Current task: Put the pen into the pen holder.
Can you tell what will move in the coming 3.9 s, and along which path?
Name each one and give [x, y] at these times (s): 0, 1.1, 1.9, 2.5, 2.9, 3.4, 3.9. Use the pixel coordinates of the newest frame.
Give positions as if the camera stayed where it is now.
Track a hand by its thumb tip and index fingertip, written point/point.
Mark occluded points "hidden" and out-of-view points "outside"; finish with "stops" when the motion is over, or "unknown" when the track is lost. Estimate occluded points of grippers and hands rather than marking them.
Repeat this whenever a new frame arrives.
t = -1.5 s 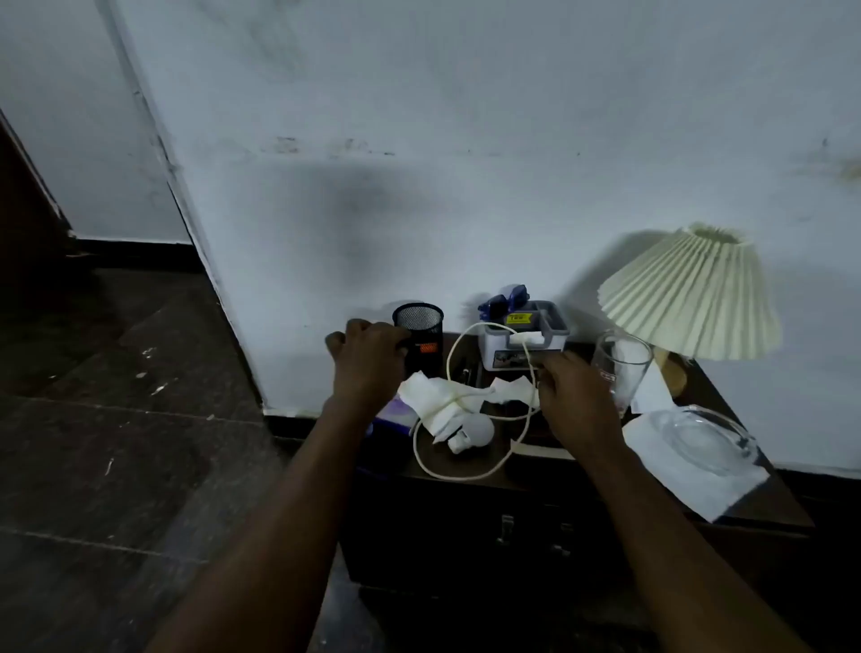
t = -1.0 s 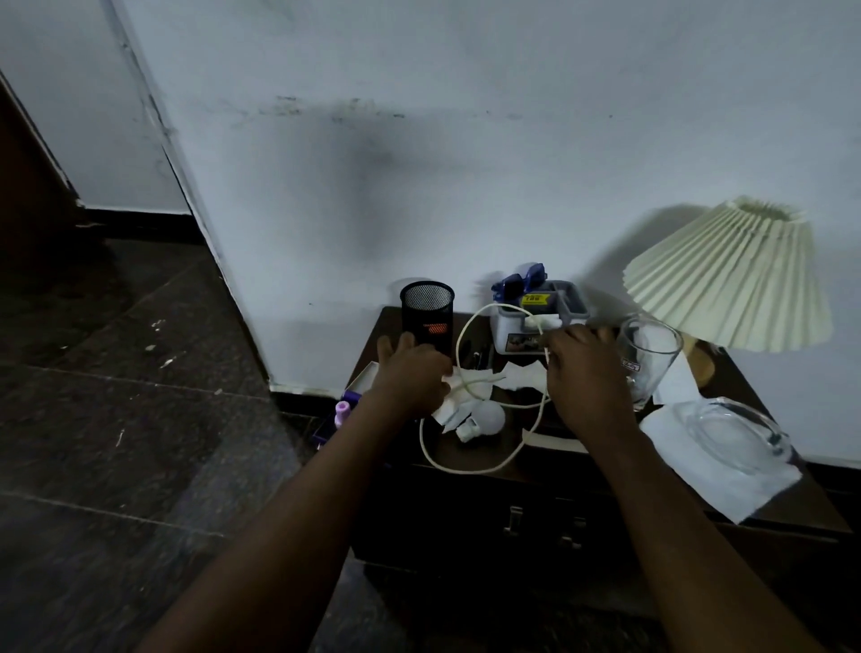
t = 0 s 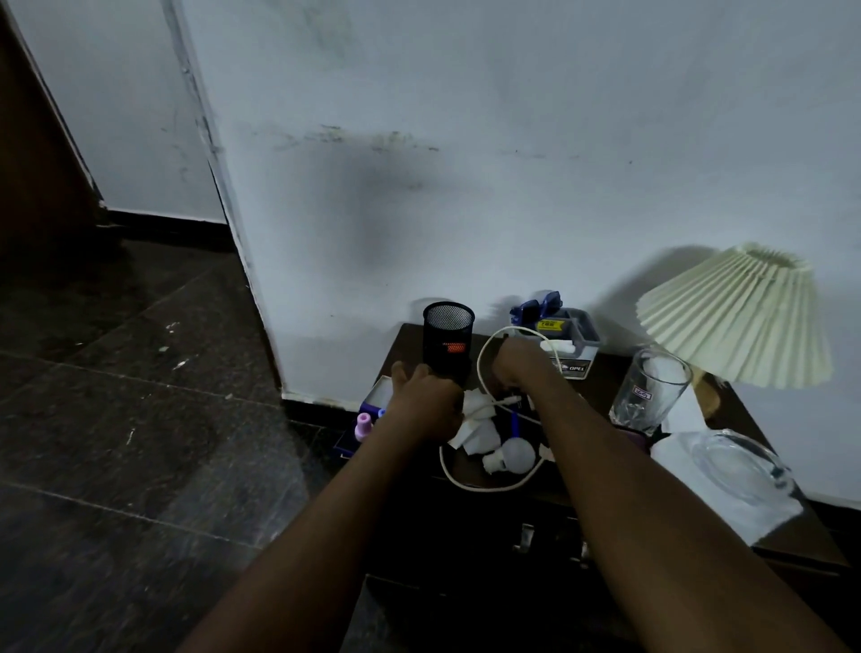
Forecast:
bunch of blue and black pens: [515, 420] [592, 350] [510, 357] [474, 338] [486, 343] [481, 337] [407, 326]
left hand: [458, 413]/[453, 410] [529, 373]/[535, 362] [478, 344]/[482, 338] [449, 313]/[453, 312] [470, 326]/[470, 319] [482, 330]/[488, 325] [403, 314]/[403, 309]
right hand: [501, 365]/[506, 362] [608, 337]/[612, 335] [530, 355]/[525, 344] [587, 342]/[595, 341] [530, 360]/[523, 359] [512, 371]/[508, 361] [509, 366]/[489, 365]

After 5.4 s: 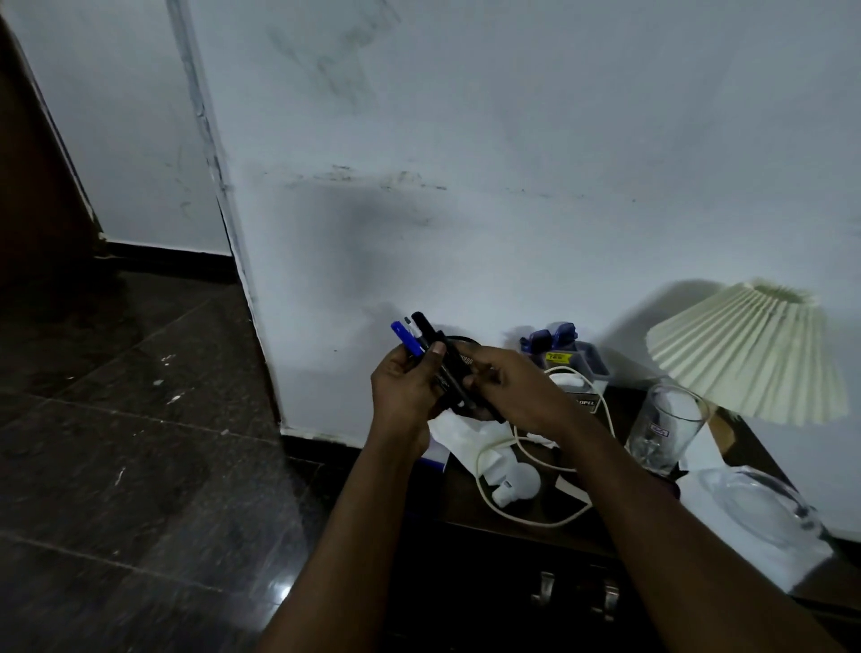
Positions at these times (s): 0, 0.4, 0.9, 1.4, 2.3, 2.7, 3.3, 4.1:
bunch of blue and black pens: [437, 361] [441, 367] [452, 366] [431, 379] [439, 376] [455, 304] [459, 337] [445, 336]
left hand: [439, 348]/[439, 344] [449, 353]/[448, 348] [464, 353]/[477, 346] [439, 366]/[447, 361] [445, 372]/[446, 362] [463, 305]/[468, 297] [471, 337]/[471, 333] [449, 346]/[453, 337]
right hand: [468, 378]/[444, 347] [471, 369]/[472, 365] [477, 367]/[479, 349] [479, 365]/[471, 355] [461, 392]/[453, 402] [456, 284]/[466, 236] [465, 326]/[458, 305] [460, 359]/[458, 352]

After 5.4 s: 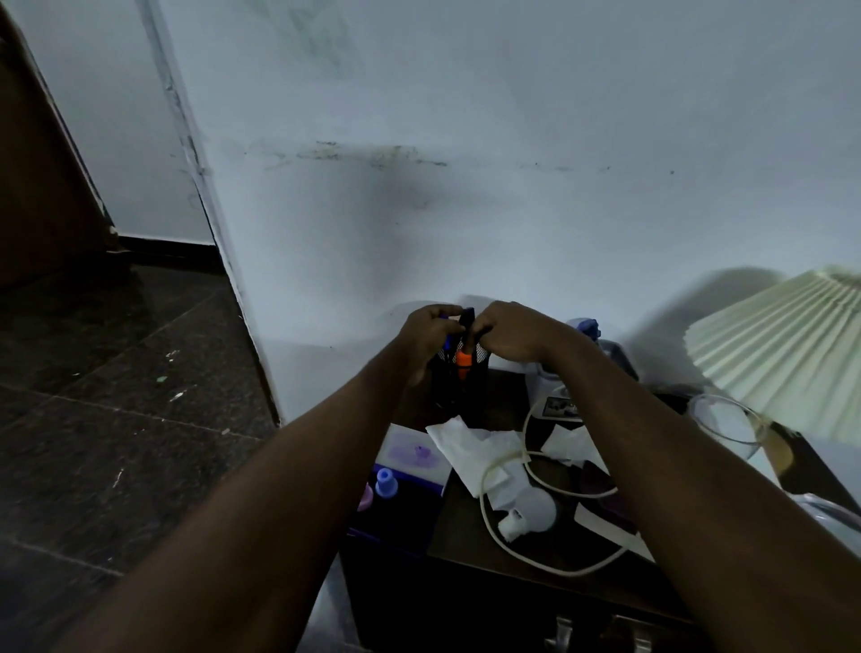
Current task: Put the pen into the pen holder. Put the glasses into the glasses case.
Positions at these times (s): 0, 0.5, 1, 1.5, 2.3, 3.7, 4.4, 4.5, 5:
blue-framed glasses: [584, 329] [584, 329] [584, 329] [584, 329] [584, 329] [584, 329] [556, 354] [552, 357] [549, 487]
maroon glasses case: [611, 520] [611, 520] [611, 520] [611, 520] [611, 520] [653, 484] [481, 419] [493, 424] [553, 454]
left hand: [460, 333]/[463, 313] [453, 327]/[461, 311] [457, 302]/[448, 310] [469, 387]/[429, 297] [588, 530]/[560, 492] [545, 437]/[574, 480] [424, 412]/[446, 408] [433, 415]/[458, 413] [505, 434]/[537, 444]
right hand: [487, 341]/[468, 353] [524, 324]/[501, 331] [531, 411]/[512, 409] [540, 390]/[532, 359] [736, 484]/[731, 479] [762, 536]/[776, 514] [526, 324]/[549, 335] [550, 321]/[566, 343] [624, 508]/[604, 479]

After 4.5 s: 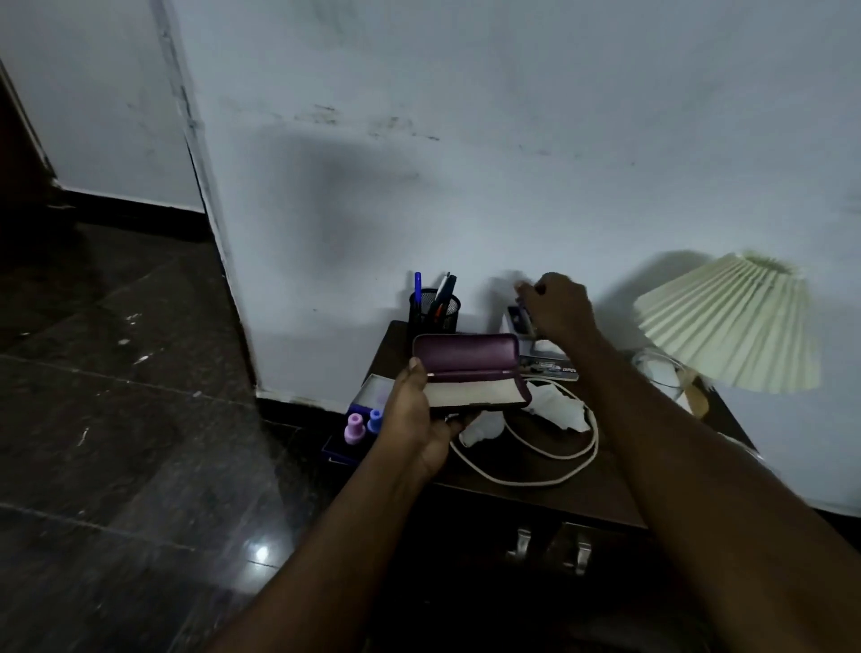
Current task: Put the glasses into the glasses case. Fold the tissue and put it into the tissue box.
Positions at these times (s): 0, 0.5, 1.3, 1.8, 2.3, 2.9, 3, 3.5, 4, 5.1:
blue-framed glasses: [522, 318] [518, 416] [535, 416] [534, 425] [539, 419] hidden hidden hidden hidden hidden
maroon glasses case: [470, 373] [526, 399] [546, 407] [547, 413] [551, 425] [551, 425] [558, 428] [667, 511] [569, 475] [562, 467]
large white tissue: [457, 387] [457, 387] [457, 387] [457, 387] [457, 387] [457, 387] [457, 387] [457, 387] [457, 387] [460, 326]
left hand: [421, 360]/[441, 361] [484, 373]/[509, 385] [482, 375]/[508, 378] [519, 428]/[510, 380] [500, 425]/[515, 385] [530, 419]/[507, 380] [529, 419]/[511, 385] [536, 476]/[532, 460] [508, 437]/[512, 439] [432, 321]/[432, 316]
right hand: [522, 285]/[535, 305] [576, 428]/[562, 406] [602, 398]/[582, 400] [574, 431]/[575, 407] [621, 406]/[587, 399] [576, 421]/[585, 397] [575, 443]/[578, 404] [695, 532]/[683, 479] [600, 503]/[588, 449] [560, 446]/[563, 432]

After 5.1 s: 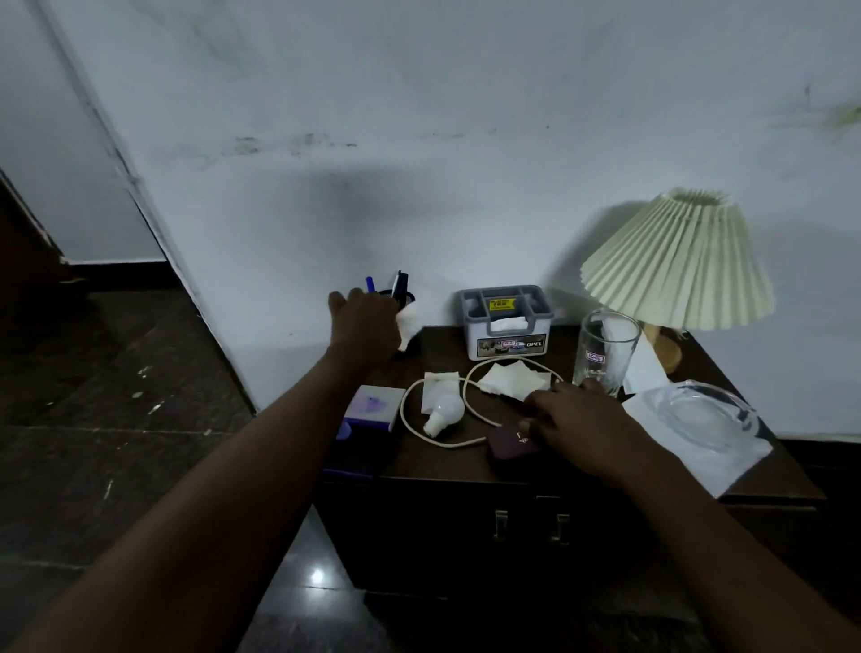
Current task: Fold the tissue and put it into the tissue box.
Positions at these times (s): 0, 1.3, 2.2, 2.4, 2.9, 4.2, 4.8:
large white tissue: [406, 323] [485, 366] [465, 388] [458, 385] [448, 373] [501, 366] [580, 354]
small white tissue: [440, 390] [440, 390] [440, 390] [440, 390] [440, 390] [440, 390] [428, 373]
left hand: [384, 323]/[386, 319] [496, 373]/[490, 376] [479, 371]/[473, 378] [471, 370]/[463, 374] [476, 373]/[464, 367] [421, 343]/[420, 342] [412, 353]/[415, 351]
right hand: [521, 423]/[528, 408] [511, 368]/[509, 361] [503, 378]/[497, 365] [499, 375]/[497, 364] [518, 348]/[497, 351] [542, 356]/[542, 347] [553, 355]/[555, 347]

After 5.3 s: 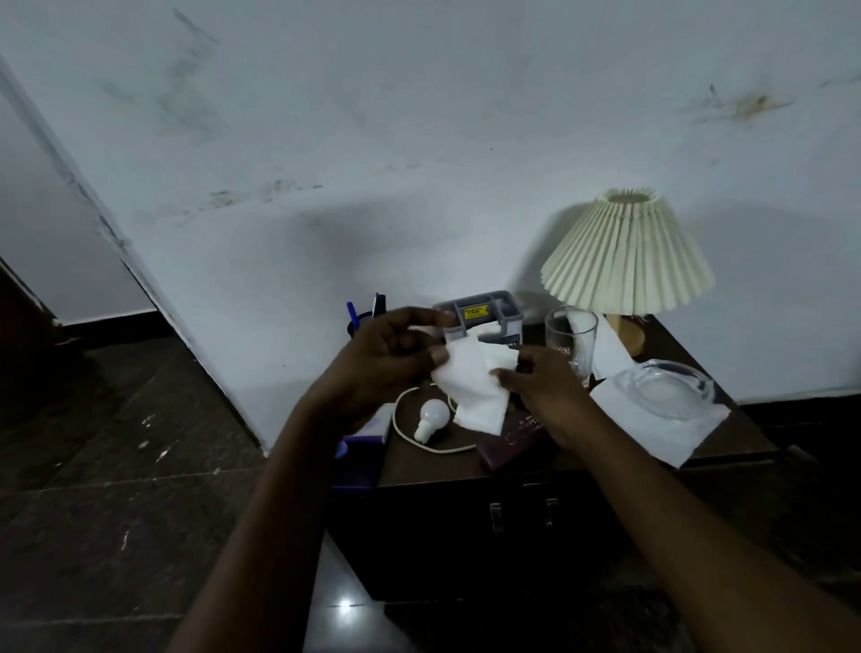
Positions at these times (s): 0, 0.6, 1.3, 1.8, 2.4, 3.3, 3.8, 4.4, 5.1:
large white tissue: [484, 390] [477, 434] [474, 409] [455, 382] [439, 381] [444, 388] [445, 391] [444, 376] [460, 382]
small white tissue: [459, 366] [467, 398] [461, 395] [449, 380] [433, 378] [437, 386] [438, 389] [438, 374] [454, 379]
crumpled white tissue: [462, 380] [462, 380] [462, 380] [462, 380] [462, 380] [424, 353] [421, 347] [431, 371] [449, 373]
left hand: [444, 355]/[448, 326] [451, 394]/[446, 341] [451, 385]/[441, 345] [432, 372]/[416, 350] [424, 372]/[415, 366] [427, 375]/[424, 370] [431, 373]/[427, 370] [418, 349]/[438, 355] [445, 376]/[437, 362]
right hand: [493, 375]/[491, 364] [470, 412]/[454, 400] [479, 356]/[467, 395] [459, 394]/[463, 405] [519, 343]/[519, 353] [449, 353]/[451, 357] [450, 342]/[448, 335] [452, 362]/[456, 369] [475, 354]/[473, 353]

